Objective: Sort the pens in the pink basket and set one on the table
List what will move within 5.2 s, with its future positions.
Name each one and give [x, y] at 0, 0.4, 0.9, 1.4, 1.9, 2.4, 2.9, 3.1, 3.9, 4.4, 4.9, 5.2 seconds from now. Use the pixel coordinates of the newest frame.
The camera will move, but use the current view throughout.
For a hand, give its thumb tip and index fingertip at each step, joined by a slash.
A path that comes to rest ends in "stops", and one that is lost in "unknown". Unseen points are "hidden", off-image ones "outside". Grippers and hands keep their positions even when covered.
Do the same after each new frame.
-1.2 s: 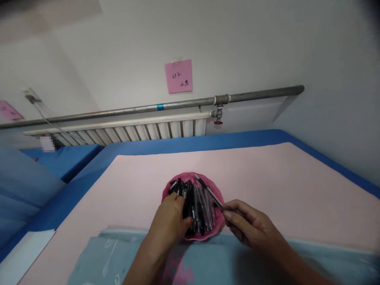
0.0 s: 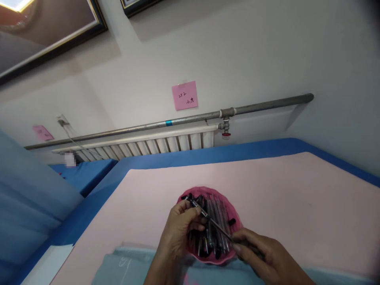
clear pen with black grip: [215, 224] [224, 207] [256, 188] [250, 194] stops
clear pen barrel: hidden hidden hidden hidden [246, 218] [250, 223] [248, 230] [247, 234] [233, 244] [233, 247] stops
clear and black pen cap: [194, 203] [207, 192] [245, 177] [237, 181] stops
left hand: [202, 207]/[197, 209] [206, 208]/[204, 206] [195, 204]/[195, 208] [204, 227]/[205, 228] [232, 237]/[233, 241] [199, 226]/[201, 222] [197, 220]/[199, 224] [207, 217]/[205, 226] [205, 206]/[201, 207] [204, 207]/[202, 208] [205, 208]/[203, 209] [203, 206]/[200, 209]
right hand: [232, 241]/[232, 251] [241, 223]/[237, 229] [264, 196]/[263, 197] [254, 205]/[250, 207] [238, 218]/[235, 224] [243, 214]/[243, 223] [239, 219]/[239, 228] [237, 223]/[234, 228] [229, 254]/[228, 260] [230, 255]/[231, 262] [231, 255]/[230, 260] [232, 256]/[227, 256]

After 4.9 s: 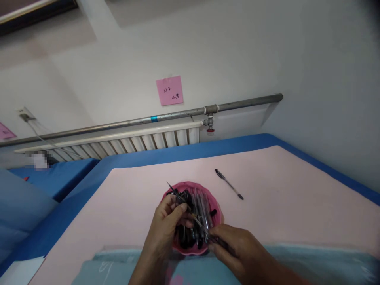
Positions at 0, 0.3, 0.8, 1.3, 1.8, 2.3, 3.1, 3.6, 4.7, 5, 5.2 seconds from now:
clear pen barrel: [213, 237] [213, 236] [214, 238] [207, 232] [229, 229] [230, 225] [230, 225] [231, 211] [224, 213] stops
black pen tip with ink refill: [181, 200] [179, 200] [181, 201] [182, 201] [222, 206] [225, 203] [224, 203] [234, 198] [239, 204] [243, 204] [243, 206]
left hand: [188, 203]/[186, 204] [186, 201]/[183, 204] [187, 202]/[184, 205] [190, 204]/[187, 206] [177, 198]/[175, 203] [177, 208]/[180, 206] [184, 213]/[190, 212] [189, 213]/[190, 213] [208, 229]/[204, 218] [207, 224]/[203, 216] [206, 219]/[200, 215]
right hand: [211, 243]/[210, 247] [212, 244]/[208, 245] [212, 245]/[209, 248] [212, 246]/[209, 249] [218, 217]/[218, 223] [220, 213]/[219, 218] [221, 214]/[222, 221] [224, 207]/[222, 211] [227, 206]/[223, 207] [226, 203]/[227, 211] [227, 204]/[228, 211]

